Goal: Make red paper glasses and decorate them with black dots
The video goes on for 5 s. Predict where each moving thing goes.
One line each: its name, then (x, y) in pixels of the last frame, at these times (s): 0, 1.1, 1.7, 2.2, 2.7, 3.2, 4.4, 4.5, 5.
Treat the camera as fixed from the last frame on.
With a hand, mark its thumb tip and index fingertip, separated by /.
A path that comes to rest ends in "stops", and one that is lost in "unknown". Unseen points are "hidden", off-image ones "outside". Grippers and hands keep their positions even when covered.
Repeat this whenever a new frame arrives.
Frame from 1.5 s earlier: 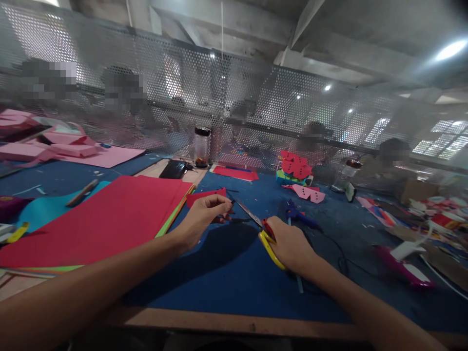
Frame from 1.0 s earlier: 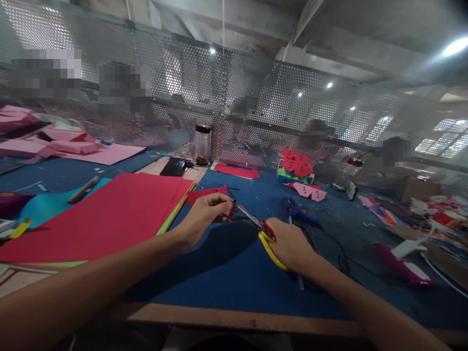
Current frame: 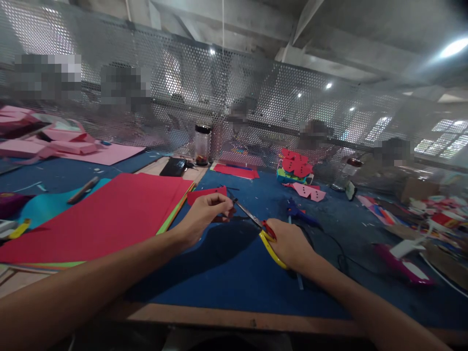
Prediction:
scissors with yellow and red handles: (265, 231) (264, 232) (264, 232) (264, 232) (268, 221) (266, 220) (279, 213) stops
long black paper strip: (240, 217) (240, 217) (240, 217) (240, 217) (240, 217) (240, 217) (246, 208) (250, 212) (253, 218)
left hand: (235, 204)/(231, 209) (234, 205)/(233, 208) (234, 206)/(232, 210) (234, 205)/(231, 211) (237, 204)/(235, 205) (235, 199)/(237, 199) (235, 213)/(235, 216) (238, 217)/(237, 221) (240, 220)/(241, 221)
right hand: (265, 233)/(269, 236) (264, 235)/(268, 234) (264, 234)/(268, 235) (265, 235)/(268, 236) (269, 224)/(272, 227) (268, 223)/(270, 223) (268, 212)/(269, 219) (270, 209)/(268, 216) (268, 213)/(269, 219)

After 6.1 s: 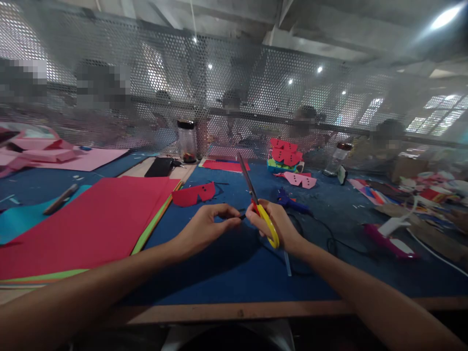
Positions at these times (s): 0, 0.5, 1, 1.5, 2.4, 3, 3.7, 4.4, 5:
scissors with yellow and red handles: (258, 209) (255, 217) (255, 218) (254, 220) stops
long black paper strip: (241, 215) (213, 209) (208, 205) stops
left hand: (240, 220)/(241, 221) (224, 201)/(224, 200) (218, 197)/(218, 195) (218, 197)/(219, 195) stops
right hand: (247, 215)/(246, 217) (253, 221)/(254, 218) (255, 222)/(258, 219) (254, 224)/(259, 223) (255, 223)/(261, 224) (255, 223)/(261, 225) (256, 222)/(261, 224) (257, 222)/(261, 225) (254, 224)/(258, 223)

